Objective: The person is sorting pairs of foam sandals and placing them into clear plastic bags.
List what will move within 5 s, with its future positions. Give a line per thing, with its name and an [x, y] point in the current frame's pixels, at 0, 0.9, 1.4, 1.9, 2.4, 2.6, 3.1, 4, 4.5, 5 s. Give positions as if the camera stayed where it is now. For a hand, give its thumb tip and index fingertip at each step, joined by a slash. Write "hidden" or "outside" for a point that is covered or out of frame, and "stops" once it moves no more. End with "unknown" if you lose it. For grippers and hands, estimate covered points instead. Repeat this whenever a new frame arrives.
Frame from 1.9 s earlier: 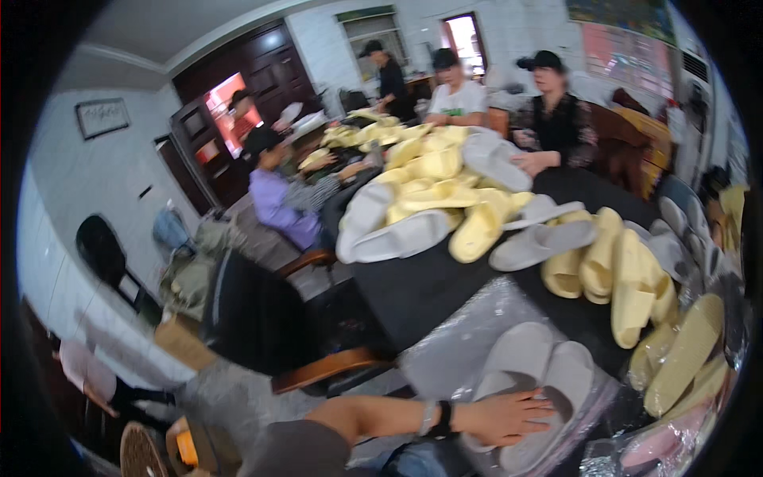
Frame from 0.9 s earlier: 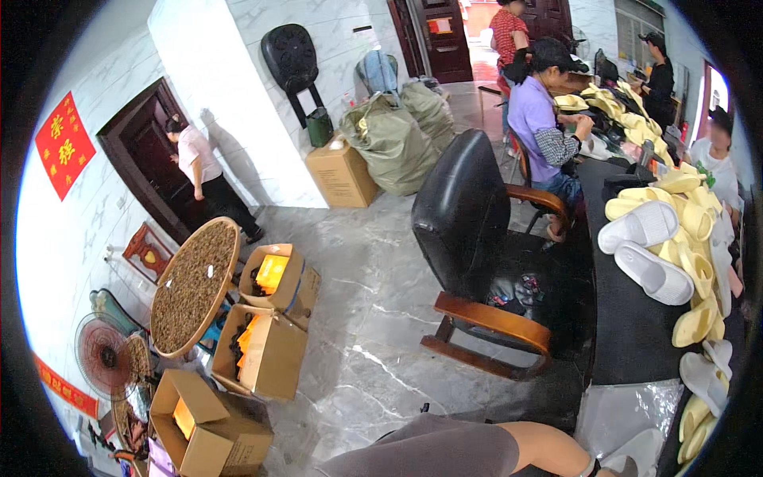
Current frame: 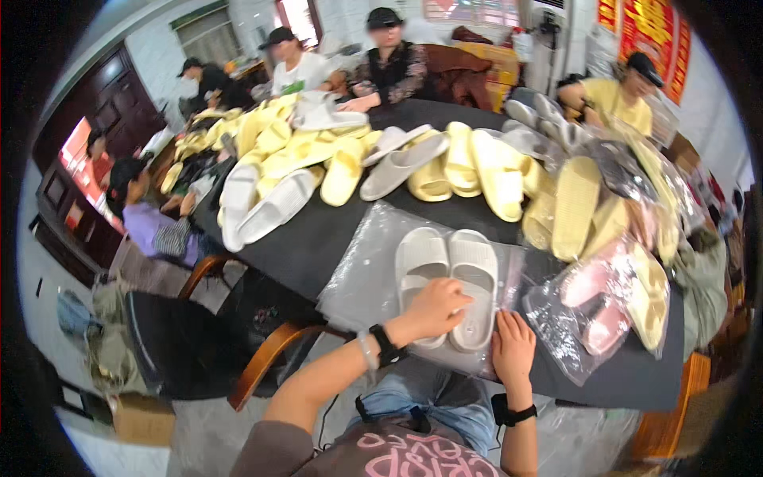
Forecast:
pair of gray foam sandals: [447, 286] [379, 272] [326, 232] [319, 224] [284, 194] [276, 185] [284, 188] [298, 202] stops
left hand: [460, 318]/[470, 299] [373, 282]/[375, 262] [315, 236]/[322, 221] [308, 232]/[309, 221] [306, 218]/[293, 188] [295, 214]/[286, 187] [292, 210]/[289, 185] [380, 305]/[387, 279] [405, 314]/[407, 287] [406, 316]/[406, 286]
right hand: [496, 334]/[501, 314] [493, 335]/[492, 317] [499, 338]/[497, 320] [500, 337]/[499, 318] [499, 337]/[497, 321] [500, 338]/[497, 321] [500, 339]/[497, 323] [491, 339]/[489, 321] [566, 343]/[580, 317] [640, 309]/[635, 308]

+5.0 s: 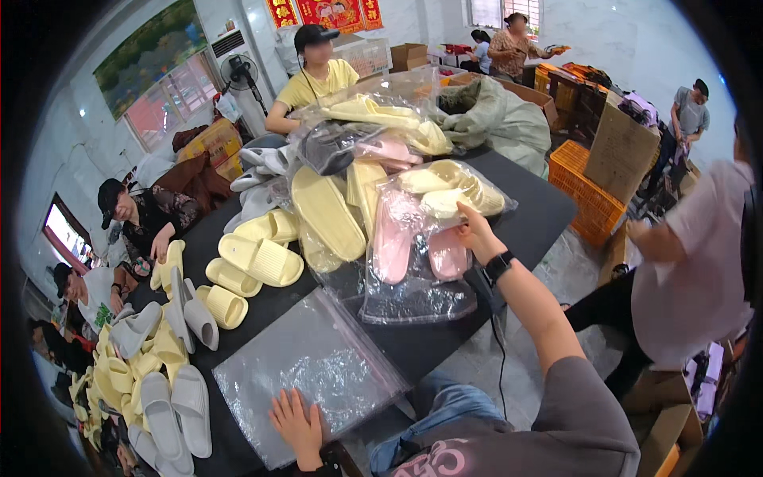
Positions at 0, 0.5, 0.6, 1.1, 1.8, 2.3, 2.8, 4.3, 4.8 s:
pair of yellow foam sandals: [453, 191] [382, 194] [350, 228] [308, 369] [310, 374] [304, 375] [314, 367] [274, 393] [286, 387]
clear plastic zip bag: [445, 203] [376, 239] [351, 267] [317, 368] [313, 376] [301, 385] [334, 362] [295, 382] [310, 375]
left hand: [316, 409]/[292, 393] [324, 412]/[292, 392] [328, 409]/[295, 390] [334, 406]/[310, 389] [327, 419]/[306, 403] [265, 435]/[259, 433] [250, 373]/[251, 372] [237, 416]/[226, 407] [238, 415]/[232, 403]
right hand: [456, 203]/[453, 205] [431, 219]/[418, 207] [420, 245]/[395, 223] [332, 288]/[319, 292] [407, 336]/[389, 330] [391, 355]/[366, 353] [438, 316]/[407, 329] [340, 362]/[317, 327] [387, 358]/[370, 337]

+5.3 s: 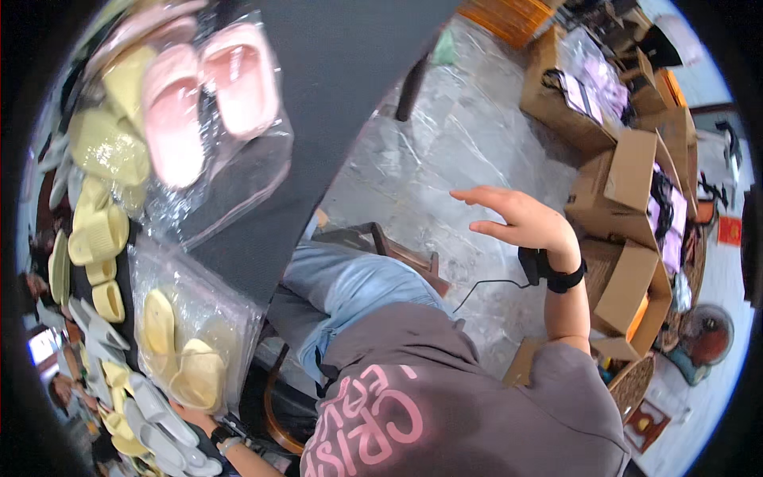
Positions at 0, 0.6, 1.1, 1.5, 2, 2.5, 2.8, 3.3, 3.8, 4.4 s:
pair of yellow foam sandals: [179, 355] [179, 355] [179, 355] [179, 355] [179, 355] [179, 355] [179, 355] [179, 355] [189, 349] [192, 320]
clear plastic zip bag: [191, 334] [197, 324] [199, 318] [196, 320] [203, 319] [202, 317] [191, 323] [191, 326] [194, 331] [200, 318]
left hand: [180, 391]/[171, 387] [178, 384]/[170, 380] [193, 381]/[182, 377] [190, 383]/[179, 379] [183, 383]/[174, 379] [185, 383]/[176, 380] [192, 390]/[180, 386] [190, 381]/[178, 376] [189, 377]/[176, 372] [182, 368]/[181, 363]

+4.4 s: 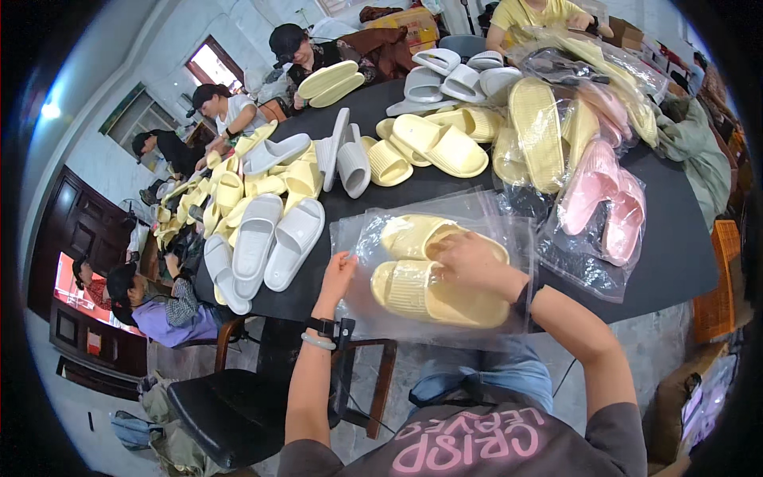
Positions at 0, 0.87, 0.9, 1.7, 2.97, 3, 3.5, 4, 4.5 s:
pair of yellow foam sandals: [441, 268] [637, 257] [649, 256] [443, 274] [441, 276] [441, 276] [435, 275] [374, 262] [292, 259]
clear plastic zip bag: [436, 272] [423, 266] [424, 263] [419, 269] stops
left hand: [353, 259]/[351, 255] [338, 267]/[340, 261] [337, 267]/[340, 261] [347, 281]/[341, 262] [375, 249]/[359, 224] [374, 248]/[357, 223] [440, 302]/[440, 272] [391, 272]/[376, 257] [319, 270]/[300, 255]
right hand: [439, 272]/[435, 256] [620, 298]/[611, 272] [625, 308]/[615, 277] [454, 296]/[452, 264] [492, 290]/[496, 260] [493, 289]/[497, 259] [486, 289]/[490, 259] [488, 295]/[491, 265] [487, 296]/[491, 266]

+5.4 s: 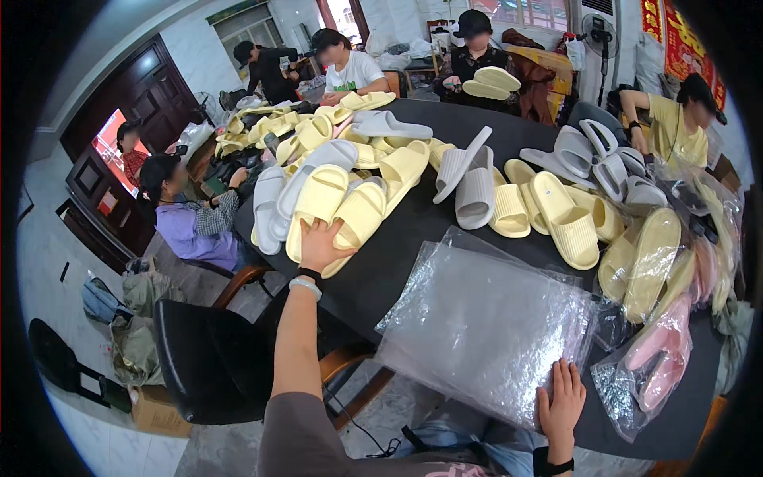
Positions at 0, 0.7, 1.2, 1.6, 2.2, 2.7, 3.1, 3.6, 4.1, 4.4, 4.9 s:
pair of pink foam sandals: [662, 353] [662, 353] [662, 353] [662, 353] [662, 353] [662, 353] [662, 353] [657, 381] [654, 379] [665, 389] [533, 343]
clear plastic zip bag with white sticker: [645, 367] [645, 367] [645, 367] [645, 367] [645, 367] [645, 367] [644, 364] [646, 401] [644, 396] [667, 401] [531, 349]
left hand: [354, 251]/[339, 220] [330, 239]/[326, 220] [376, 273]/[370, 255] [403, 329]/[390, 300] [465, 359]/[463, 323] [471, 360]/[468, 326] [471, 360]/[469, 326] unknown
right hand: [543, 391]/[560, 366] [541, 392]/[558, 365] [539, 388]/[557, 363] [541, 392]/[555, 366] [550, 385]/[553, 368] [620, 400]/[633, 388] [612, 417]/[627, 406] [659, 454]/[660, 453] [654, 419]/[657, 404] [697, 404]/[696, 387] [588, 370]/[565, 368]

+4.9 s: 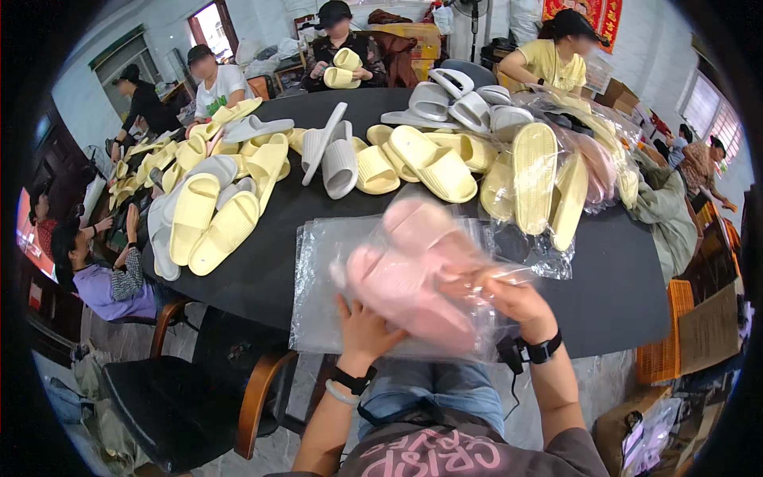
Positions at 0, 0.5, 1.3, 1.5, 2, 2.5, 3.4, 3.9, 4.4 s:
pair of pink foam sandals: [423, 277] [397, 281] [399, 281] [393, 287] [388, 289] [369, 282] [475, 283] [585, 290] [397, 285]
clear plastic zip bag with white sticker: [427, 284] [402, 292] [395, 296] [390, 300] [391, 301] [381, 289] [391, 284] stops
left hand: [405, 328]/[387, 294] [394, 325]/[389, 297] [304, 308]/[296, 294] [297, 325]/[288, 310] [306, 312]/[293, 294] [316, 290]/[302, 267] [333, 296]/[316, 272] [318, 288]/[314, 266] [314, 292]/[313, 273]
right hand: [489, 284]/[466, 289] [482, 337]/[465, 319] [497, 309]/[473, 310] [485, 318]/[472, 313] [426, 323]/[410, 315] [391, 300]/[380, 291] [493, 314]/[486, 306] [594, 335]/[597, 315] [393, 308]/[394, 276]

